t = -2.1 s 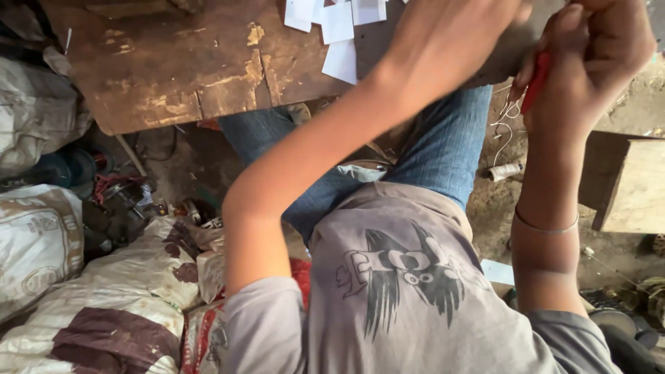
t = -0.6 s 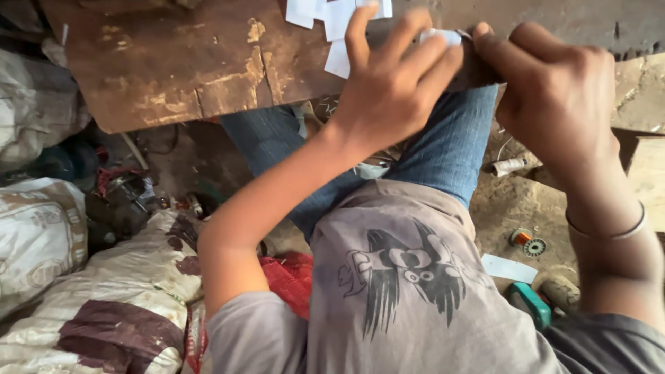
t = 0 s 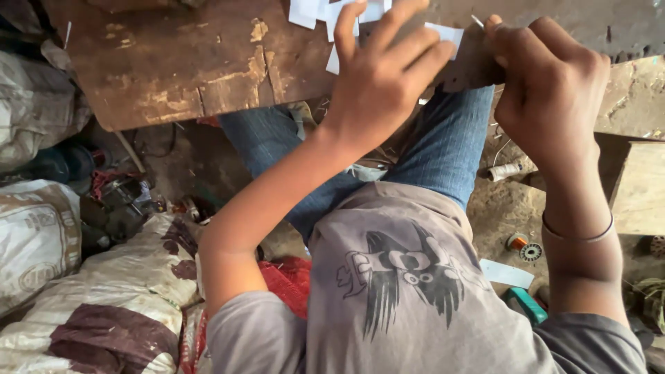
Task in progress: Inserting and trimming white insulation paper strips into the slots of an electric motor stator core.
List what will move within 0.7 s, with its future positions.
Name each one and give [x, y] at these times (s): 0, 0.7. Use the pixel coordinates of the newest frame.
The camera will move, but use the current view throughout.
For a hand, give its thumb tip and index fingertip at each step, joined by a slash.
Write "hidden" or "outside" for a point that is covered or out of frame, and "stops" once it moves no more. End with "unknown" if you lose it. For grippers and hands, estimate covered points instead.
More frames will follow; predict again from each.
red-handled metal tool: [480, 23] [462, 35]
left hand: [438, 61]/[445, 43] [433, 89]/[436, 58]
right hand: [522, 44]/[496, 39] [510, 56]/[476, 38]

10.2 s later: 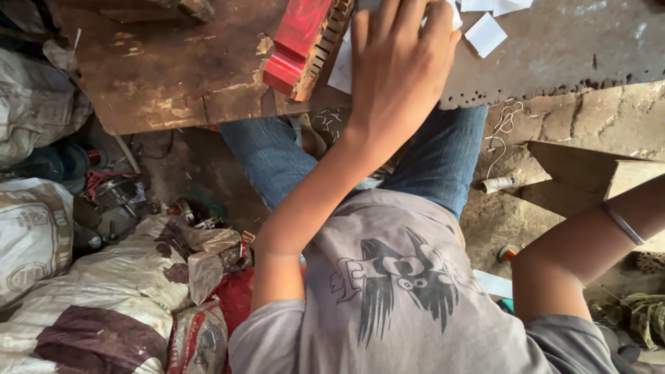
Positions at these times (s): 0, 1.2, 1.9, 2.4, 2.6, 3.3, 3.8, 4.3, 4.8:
large dark metal scissors: hidden [648, 128] [457, 146] [448, 157] [447, 155] [451, 147] [450, 150] [455, 158] [459, 163]
white insulation paper piece: [449, 17] [419, 29] [425, 35] [443, 64] [448, 66] [459, 65] [434, 41] [451, 65] [470, 83]
left hand: [458, 33]/[445, 5] [410, 34]/[418, 5] [415, 29]/[428, 14] [435, 62]/[451, 40] [441, 66]/[455, 46] [450, 56]/[464, 36] [429, 37]/[431, 43] [444, 64]/[462, 41] [462, 79]/[478, 55]

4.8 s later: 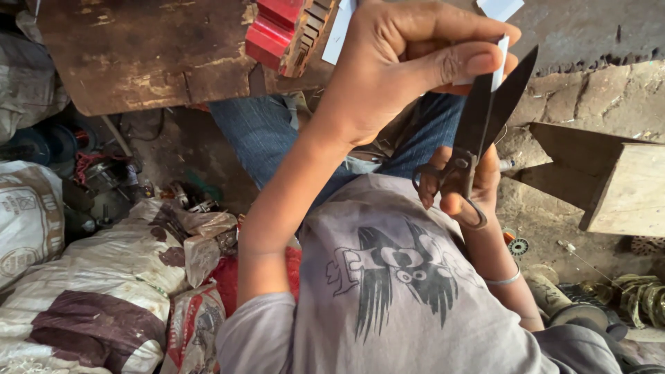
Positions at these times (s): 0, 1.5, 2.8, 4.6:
white insulation paper piece: [492, 62] [439, 124] hidden [428, 42]
left hand: [484, 58]/[504, 29] [435, 151]/[438, 122] outside [419, 55]/[425, 49]
right hand: [450, 212]/[478, 128] [447, 121]/[452, 115] [367, 2]/[363, 3] unknown

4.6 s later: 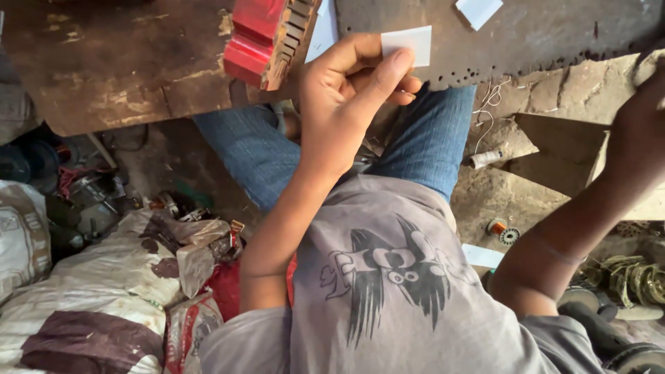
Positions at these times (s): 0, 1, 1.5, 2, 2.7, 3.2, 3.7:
large dark metal scissors: hidden [428, 119] [428, 122] [426, 127] [430, 125] [506, 110] hidden
white insulation paper piece: [407, 47] [415, 38] [419, 38] [415, 37] [423, 38] [422, 39] [444, 110]
left hand: [400, 61]/[405, 54] [409, 49]/[409, 58] [413, 47]/[411, 60] [411, 45]/[410, 57] [419, 46]/[417, 60] [416, 52]/[416, 48] [432, 113]/[440, 104]

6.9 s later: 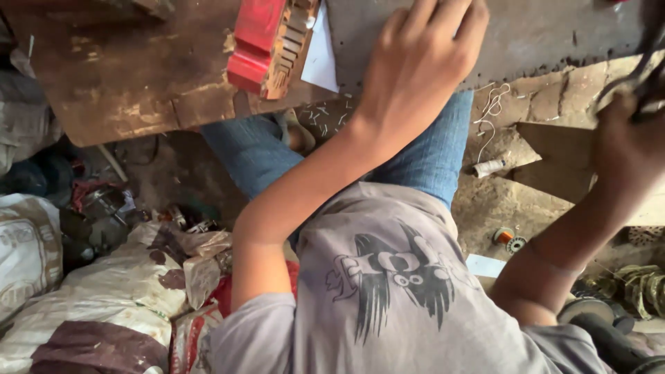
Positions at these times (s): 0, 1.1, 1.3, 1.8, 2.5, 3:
large dark metal scissors: hidden [425, 162] [423, 155] [423, 160] [438, 167] [531, 133]
white insulation paper piece: hidden [412, 75] [412, 72] [393, 45] [427, 86] [427, 64]
left hand: [461, 29]/outside [405, 77]/[412, 55] [401, 68]/[412, 47] [386, 46]/[396, 36] [416, 86]/[431, 72] [416, 67]/[435, 44]

